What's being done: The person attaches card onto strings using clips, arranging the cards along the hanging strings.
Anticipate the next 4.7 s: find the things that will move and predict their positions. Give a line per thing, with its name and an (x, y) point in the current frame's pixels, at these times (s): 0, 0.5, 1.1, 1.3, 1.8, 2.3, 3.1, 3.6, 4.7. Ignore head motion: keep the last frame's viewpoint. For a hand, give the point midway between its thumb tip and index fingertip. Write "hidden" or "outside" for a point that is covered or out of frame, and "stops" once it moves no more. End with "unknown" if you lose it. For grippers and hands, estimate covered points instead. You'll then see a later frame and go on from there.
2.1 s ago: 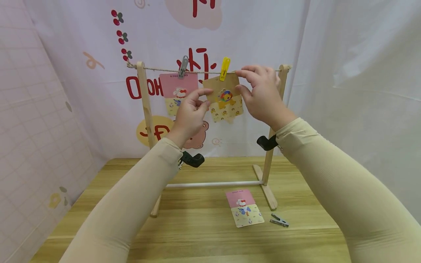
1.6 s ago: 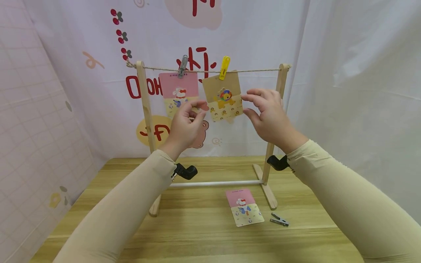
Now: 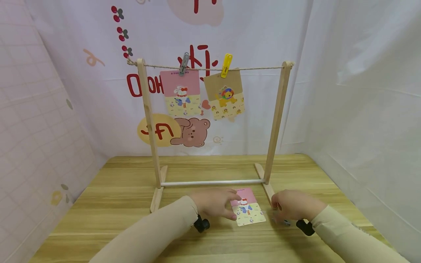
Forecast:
pink and yellow cartoon card: (247, 206) (246, 206) (239, 214) (235, 217) stops
gray clothespin: (281, 220) (277, 215) (276, 215) (276, 216) (276, 216) (276, 216) (264, 204) stops
left hand: (241, 210) (236, 220) (227, 223) (224, 221) (229, 212) stops
right hand: (277, 218) (281, 222) (281, 222) (281, 222) (281, 221) (278, 222) (263, 209) stops

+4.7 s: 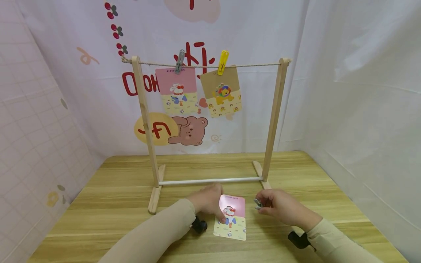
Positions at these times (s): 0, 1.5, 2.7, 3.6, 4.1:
pink and yellow cartoon card: (230, 216) (232, 192) (237, 156) (244, 128) (249, 118)
gray clothespin: (259, 204) (261, 198) (267, 174) (267, 127) (268, 100)
left hand: (225, 210) (231, 190) (236, 153) (243, 126) (248, 115)
right hand: (259, 209) (258, 201) (268, 175) (273, 130) (274, 102)

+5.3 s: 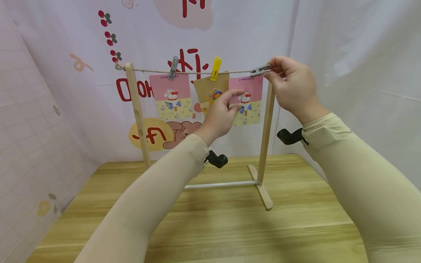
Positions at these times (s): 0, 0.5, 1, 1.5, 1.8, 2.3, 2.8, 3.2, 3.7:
gray clothespin: (261, 71) (255, 65) (253, 66) (253, 65) (253, 65) (253, 67) stops
right hand: (265, 70) (259, 64) (257, 63) (257, 60) (257, 60) (256, 62) stops

